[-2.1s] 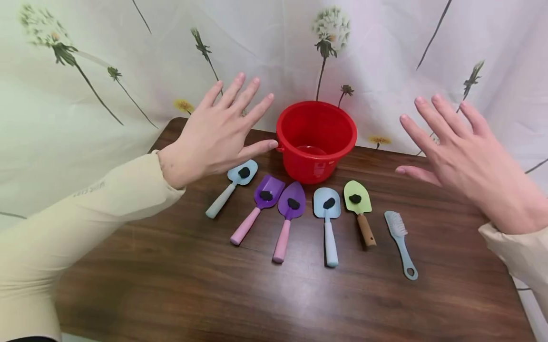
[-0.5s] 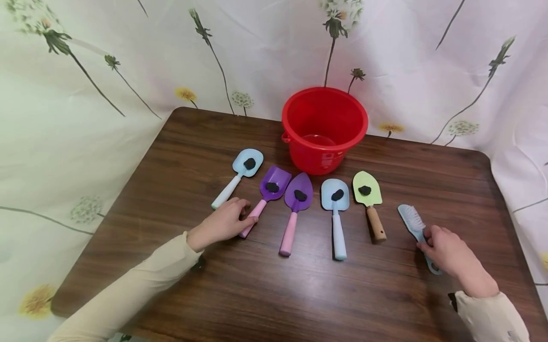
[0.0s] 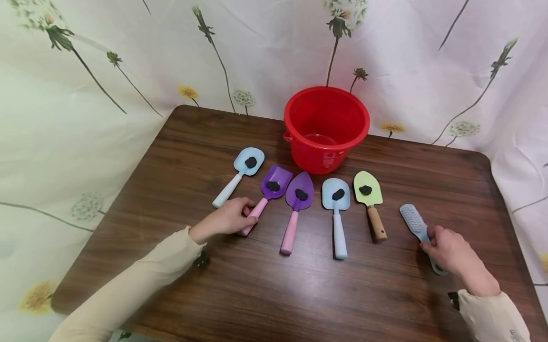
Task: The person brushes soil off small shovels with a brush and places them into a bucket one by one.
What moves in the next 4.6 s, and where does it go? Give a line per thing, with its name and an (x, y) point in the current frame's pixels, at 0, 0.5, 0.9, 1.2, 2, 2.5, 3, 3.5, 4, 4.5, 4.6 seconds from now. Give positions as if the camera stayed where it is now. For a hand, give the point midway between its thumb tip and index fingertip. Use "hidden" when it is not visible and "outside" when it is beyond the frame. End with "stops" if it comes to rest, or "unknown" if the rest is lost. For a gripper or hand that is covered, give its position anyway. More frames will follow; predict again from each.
purple square shovel with pink handle: (267, 196) (267, 195) (267, 195) (268, 195) (261, 189) (266, 192) (278, 202) (299, 215) (307, 222) (308, 229) (308, 229)
light blue brush: (422, 235) (425, 230) (428, 226) (433, 221) (441, 203) (425, 194) (411, 189) (382, 190) (347, 206) (332, 213) (331, 215)
black lump of soil: (273, 186) (273, 186) (273, 186) (273, 186) (266, 178) (270, 180) (281, 186) (303, 199) (307, 204) hidden hidden
left hand: (244, 213) (248, 215) (248, 213) (249, 215) (244, 211) (250, 217) (266, 230) (288, 242) (295, 254) (298, 260) (298, 260)
right hand: (414, 242) (418, 240) (422, 235) (426, 229) (435, 211) (418, 200) (403, 194) (374, 197) (340, 210) (326, 219) (326, 220)

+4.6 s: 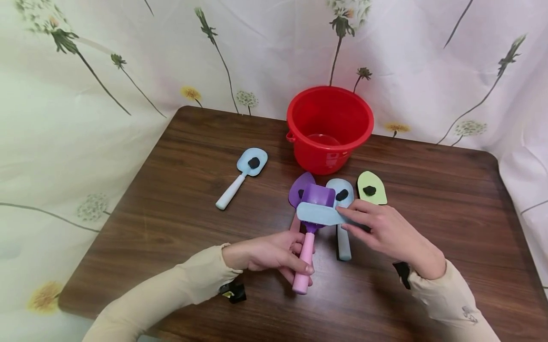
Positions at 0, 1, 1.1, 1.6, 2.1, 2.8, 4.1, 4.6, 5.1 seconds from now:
purple square shovel with pink handle: (312, 230) (314, 243) (314, 243) (311, 235) (311, 228) (312, 228) (314, 224) (313, 221) (314, 226)
light blue brush: (335, 217) (347, 201) (348, 201) (355, 187) (341, 210) (339, 214) (339, 217) (341, 203) (354, 187)
left hand: (301, 261) (301, 277) (301, 278) (299, 269) (300, 259) (301, 259) (306, 251) (305, 249) (302, 255)
right hand: (329, 221) (340, 205) (341, 204) (348, 194) (338, 217) (333, 218) (332, 221) (337, 206) (348, 195)

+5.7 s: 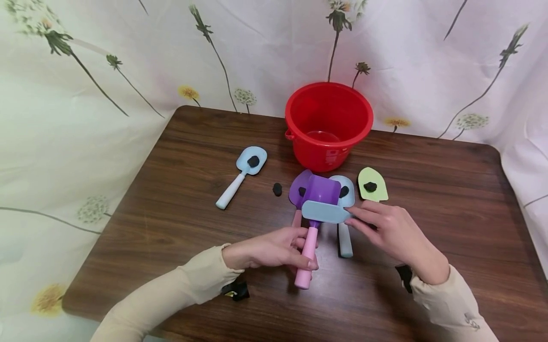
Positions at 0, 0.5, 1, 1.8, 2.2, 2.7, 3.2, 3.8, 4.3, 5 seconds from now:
light blue brush: (339, 215) (349, 190) (336, 209) (337, 206) (352, 184) (341, 204) (342, 215) (351, 193) (353, 196) (347, 204)
right hand: (335, 219) (348, 196) (334, 215) (333, 209) (349, 192) (338, 210) (338, 220) (347, 202) (349, 203) (345, 208)

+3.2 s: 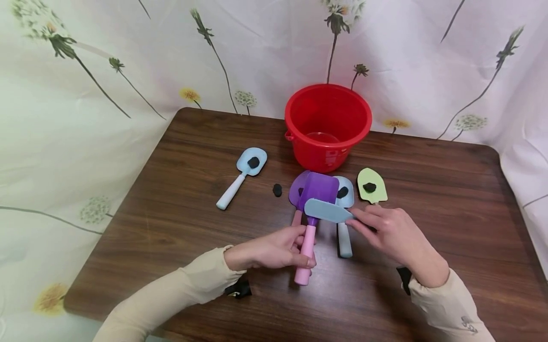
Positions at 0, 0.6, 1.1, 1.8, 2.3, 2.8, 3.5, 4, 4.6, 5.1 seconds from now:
purple square shovel with pink handle: (313, 222) (314, 226) (315, 230) (317, 234) (316, 231) (317, 228) (325, 241) (314, 224) stops
light blue brush: (341, 215) (350, 193) (351, 195) (346, 204) (350, 197) (338, 214) (358, 186) (352, 202) (350, 202) (359, 196)
left hand: (303, 253) (303, 257) (304, 262) (301, 265) (302, 262) (304, 258) (305, 269) (303, 255) stops
right hand: (336, 220) (345, 201) (347, 202) (343, 208) (347, 204) (335, 219) (355, 192) (350, 211) (348, 208) (355, 206)

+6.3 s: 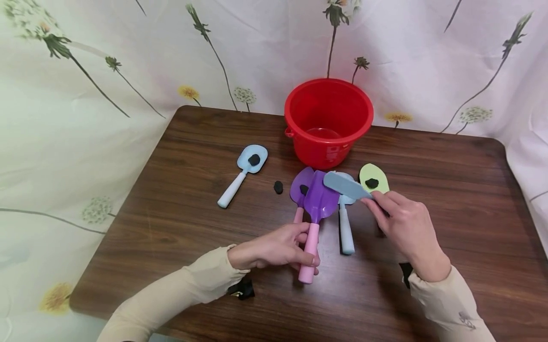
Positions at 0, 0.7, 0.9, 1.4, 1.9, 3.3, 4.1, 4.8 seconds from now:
light blue brush: (358, 191) (345, 213) (347, 213) (359, 193) (349, 206) (377, 180) (345, 209) (349, 206)
right hand: (353, 200) (344, 217) (346, 216) (360, 197) (348, 214) (370, 193) (343, 214) (348, 212)

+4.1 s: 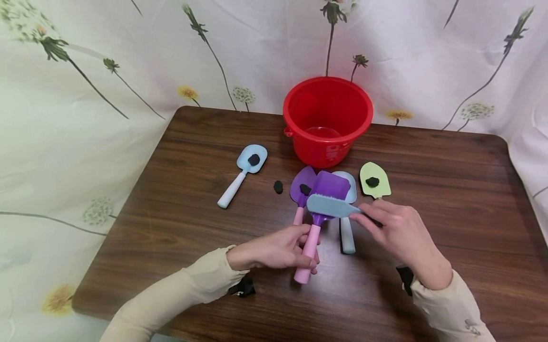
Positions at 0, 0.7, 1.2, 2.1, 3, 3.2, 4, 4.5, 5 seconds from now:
light blue brush: (344, 209) (348, 206) (345, 207) (348, 209) (360, 198) (346, 217) (372, 188) (342, 211) (355, 196)
right hand: (343, 214) (347, 212) (343, 215) (348, 213) (357, 207) (346, 222) (365, 196) (337, 222) (350, 204)

